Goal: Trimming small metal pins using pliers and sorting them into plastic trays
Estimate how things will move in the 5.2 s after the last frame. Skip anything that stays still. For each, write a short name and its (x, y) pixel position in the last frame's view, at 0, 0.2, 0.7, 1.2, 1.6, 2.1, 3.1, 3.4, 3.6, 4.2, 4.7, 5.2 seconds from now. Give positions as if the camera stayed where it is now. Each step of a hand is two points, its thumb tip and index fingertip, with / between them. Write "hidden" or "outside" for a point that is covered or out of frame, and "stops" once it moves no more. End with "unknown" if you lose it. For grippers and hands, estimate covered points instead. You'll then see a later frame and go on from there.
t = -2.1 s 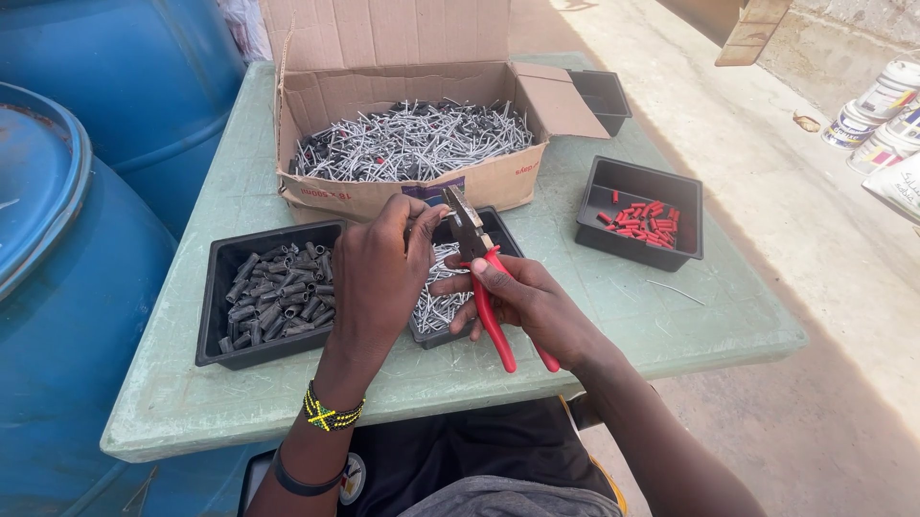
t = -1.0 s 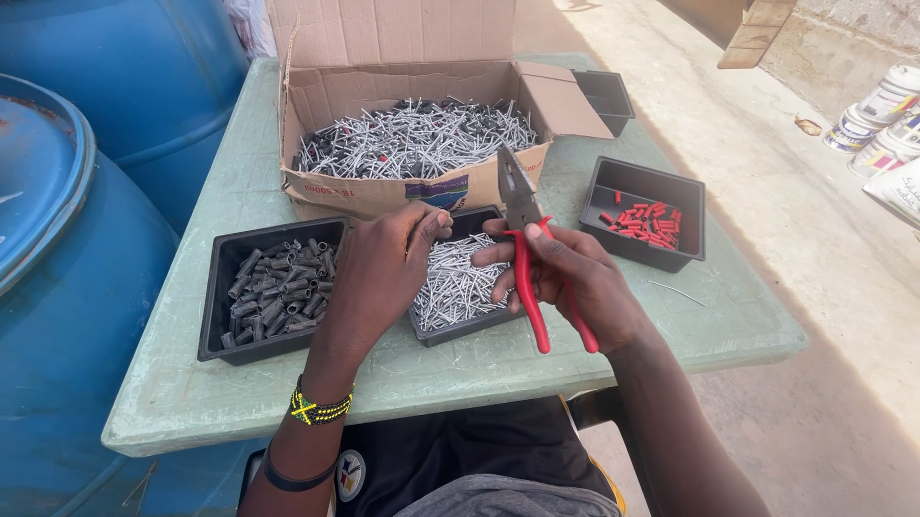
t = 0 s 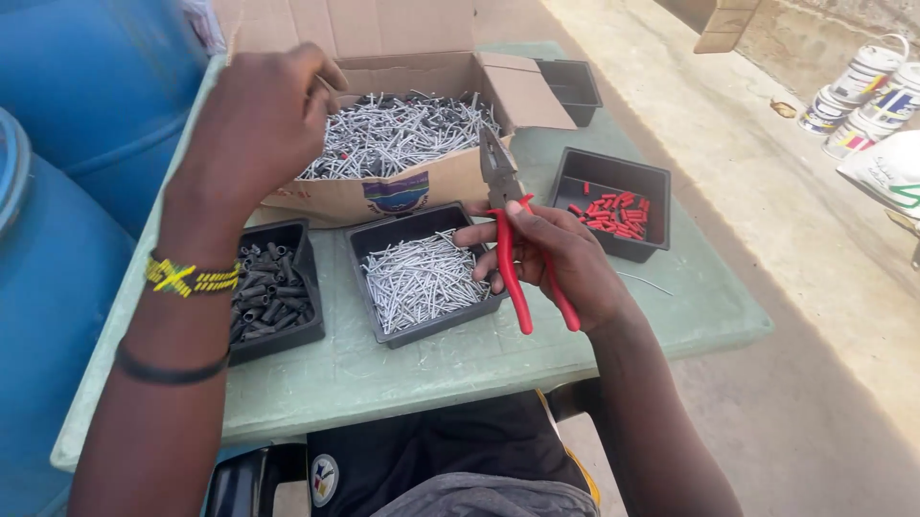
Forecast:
red-handled pliers: (512, 213) (511, 216) (494, 224) (495, 226) (492, 231) (484, 238) (478, 241) stops
long bent metal pin: hidden hidden hidden hidden hidden hidden (318, 69) (338, 56) (301, 52) (313, 68) (302, 58) (326, 72)
left hand: (309, 91)/(332, 93) (310, 143)/(329, 139) (302, 150)/(308, 153) (289, 134)/(286, 120) (307, 155)/(306, 157) (297, 146)/(302, 150) (305, 102)/(311, 90) (327, 86)/(326, 86) (315, 88)/(322, 79) (324, 73)/(313, 64) (320, 66)/(329, 74) (344, 75)/(368, 74)
right hand: (510, 206)/(465, 213) (511, 209)/(467, 216) (496, 218)/(457, 227) (496, 221)/(457, 231) (491, 225)/(452, 239) (481, 232)/(446, 249) (475, 236)/(439, 246) stops

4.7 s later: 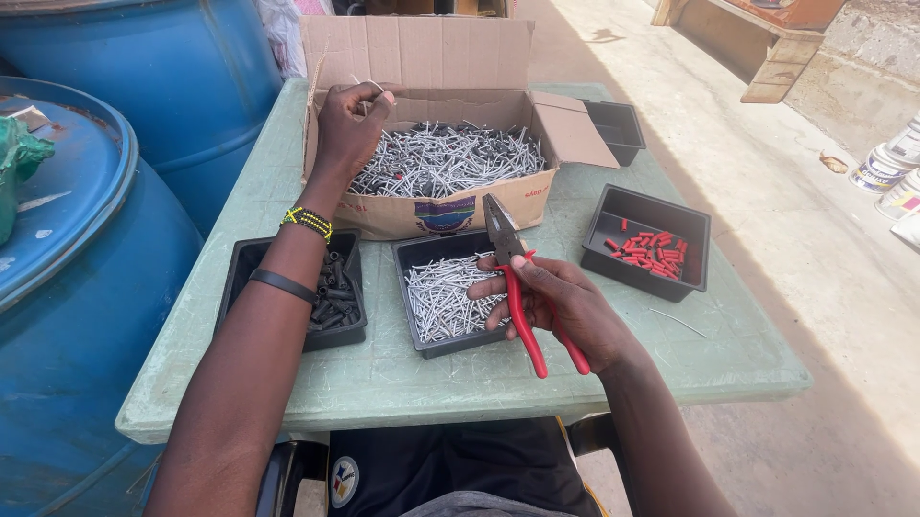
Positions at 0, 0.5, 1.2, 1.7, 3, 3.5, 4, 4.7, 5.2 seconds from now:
red-handled pliers: (516, 267) (516, 266) (511, 273) (489, 291) (474, 289) (478, 284) (473, 291) (477, 289) (492, 282)
long bent metal pin: (374, 88) (393, 100) (436, 201) (429, 224) (455, 225) (447, 224) (450, 247) (455, 254) (464, 257)
left hand: (388, 95)/(395, 102) (409, 104)/(429, 104) (416, 204)/(435, 190) (413, 240)/(421, 232) (423, 238)/(425, 236) (427, 235)/(423, 234) (445, 250)/(438, 252) (452, 258)/(446, 255) (479, 260)/(462, 247)
right hand: (516, 259)/(479, 267) (516, 260)/(479, 268) (508, 264)/(472, 274) (483, 307)/(452, 283) (458, 305)/(439, 279) (462, 299)/(446, 274) (455, 297)/(441, 294) (458, 288)/(444, 288) (481, 283)/(482, 304)

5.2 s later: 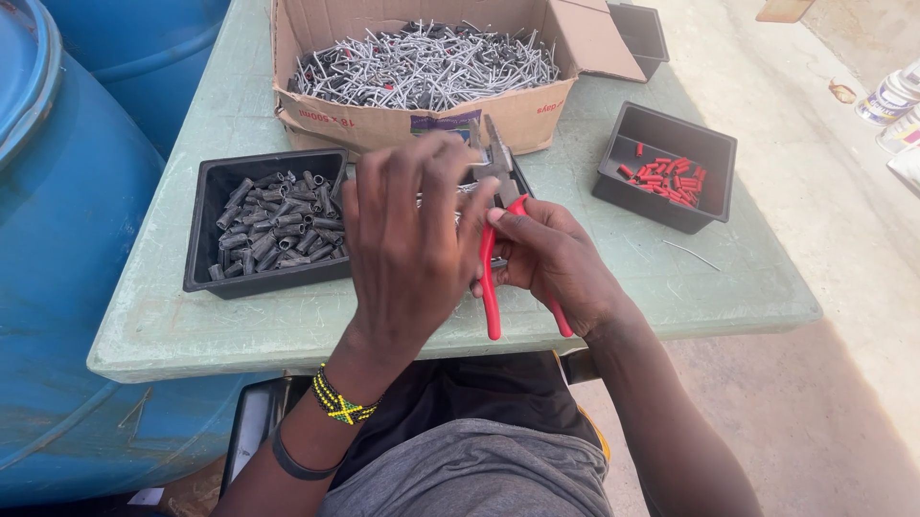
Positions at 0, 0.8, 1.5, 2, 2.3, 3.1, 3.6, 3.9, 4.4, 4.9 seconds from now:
red-handled pliers: (506, 214) (512, 209) (498, 210) (498, 218) (506, 221) (518, 194) (516, 190) (527, 221) (566, 222) (607, 222)
long bent metal pin: (473, 184) (472, 172) (472, 161) (473, 174) (472, 182) hidden hidden hidden hidden hidden
left hand: (497, 186)/(477, 168) (624, 343)/(572, 332) (462, 180)/(455, 155) (451, 171)/(457, 191) (451, 180)/(457, 219) (454, 184)/(462, 175) (380, 140)/(412, 119) (342, 50)/(367, 49) (348, 73)/(356, 81) (334, 13)/(338, 12)
right hand: (492, 215)/(494, 239) (479, 195)/(504, 232) (482, 211)/(447, 215) (480, 206)/(446, 228) (489, 230)/(480, 248) (522, 185)/(454, 176) (521, 185)/(464, 175) (520, 217)/(473, 199) (645, 255)/(603, 195) (603, 216)/(563, 177)

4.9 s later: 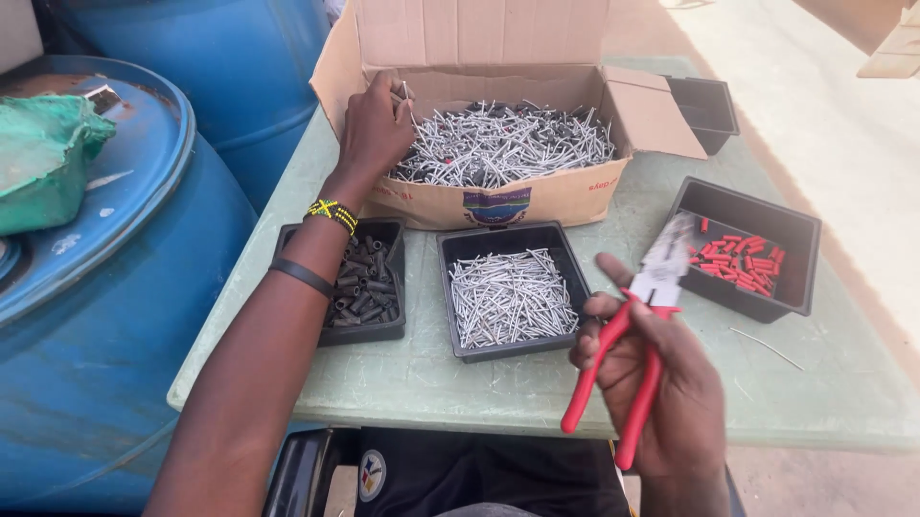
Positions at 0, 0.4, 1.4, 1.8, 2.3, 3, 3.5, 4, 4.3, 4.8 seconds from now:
red-handled pliers: (648, 316) (574, 316) (515, 350) (521, 346) (542, 309) (530, 327) (527, 330) (524, 329) (539, 324) (551, 308)
thin metal pin: (405, 95) (457, 125) (486, 301) (490, 293) (524, 243) (502, 269) (507, 278) (508, 278) (520, 267) (548, 241)
left hand: (405, 104)/(408, 103) (476, 132)/(465, 140) (462, 305)/(488, 299) (472, 299)/(490, 294) (582, 392)/(582, 378) (504, 278)/(503, 250) (485, 283)/(509, 270) (489, 278)/(509, 268) (531, 314)/(499, 287) outside/(616, 462)
right hand: (642, 310)/(604, 264) (573, 311)/(527, 278) (514, 360)/(487, 345) (513, 349)/(475, 326) (537, 299)/(509, 308) (518, 323)/(483, 322) (513, 327)/(476, 325) (511, 326)/(473, 325) (519, 310)/(504, 346) (538, 294)/(492, 294)

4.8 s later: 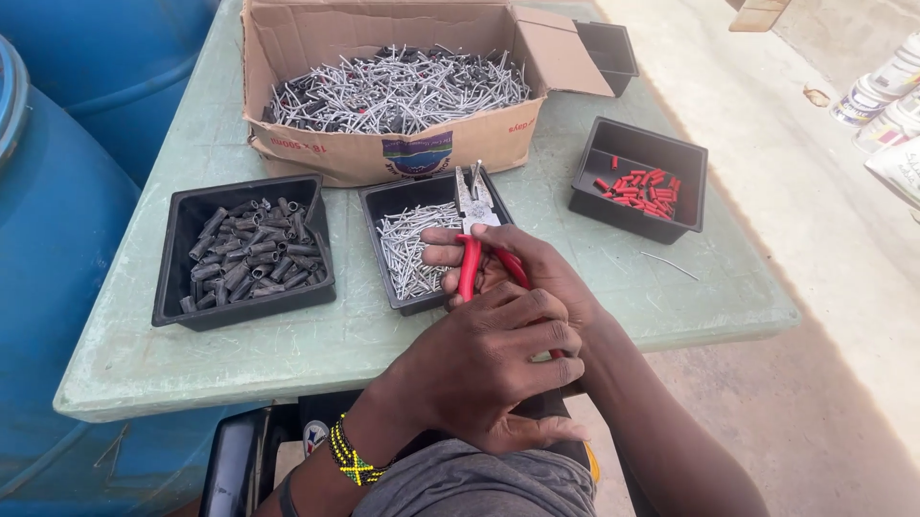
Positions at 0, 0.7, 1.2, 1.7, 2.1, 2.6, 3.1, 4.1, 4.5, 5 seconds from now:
red-handled pliers: (484, 243) (472, 254) (459, 256) (458, 263) (477, 239) (457, 258) (460, 257) (472, 262) (471, 260) (481, 254)
thin metal pin: (476, 178) (453, 192) (442, 192) (442, 198) (439, 185) (429, 212) (432, 208) (436, 212) (439, 215) (431, 221)
left hand: (589, 428)/(558, 376) (614, 411)/(560, 371) (603, 388)/(542, 376) (599, 365)/(536, 378) (527, 305)/(496, 314) (429, 236)/(414, 212) (434, 224)/(421, 220) (424, 227)/(426, 240) (425, 228)/(423, 235) (423, 226)/(417, 230)
right hand: (471, 233)/(425, 239) (476, 272)/(449, 279) (443, 280)/(462, 282) (434, 272)/(464, 295) (462, 281)/(459, 282) (437, 274)/(410, 276) (442, 249)/(409, 270) (451, 268)/(435, 285) (461, 257)/(434, 286) (474, 251)/(428, 259)

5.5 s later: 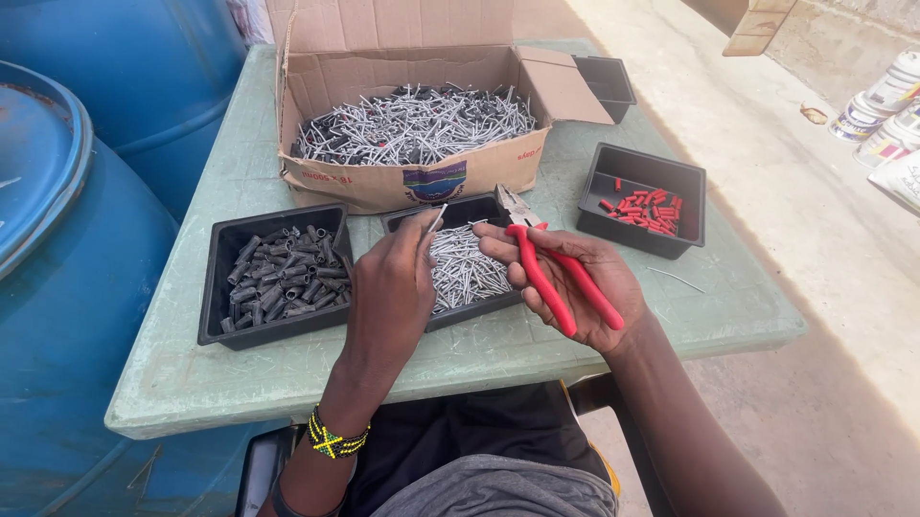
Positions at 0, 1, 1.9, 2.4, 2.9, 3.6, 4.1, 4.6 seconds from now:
red-handled pliers: (532, 237) (527, 268) (510, 257) (470, 280) (480, 285) (493, 272) (474, 290) (473, 288)
straight metal pin: hidden hidden (376, 55) (428, 206) (447, 232) (478, 230) (457, 251) (456, 247)
left hand: (429, 233)/(439, 212) (323, 102)/(351, 105) (370, 55)/(365, 35) (400, 211)/(397, 206) (428, 243)/(431, 237) (605, 405)/(582, 390) (628, 455)/(574, 397) (632, 430)/(562, 410)
right hand: (534, 236)/(480, 231) (525, 266)/(475, 274) (500, 264)/(458, 262) (458, 285)/(432, 284) (472, 286)/(434, 274) (480, 276)/(439, 273) (466, 290)/(439, 312) (460, 291)/(455, 307)

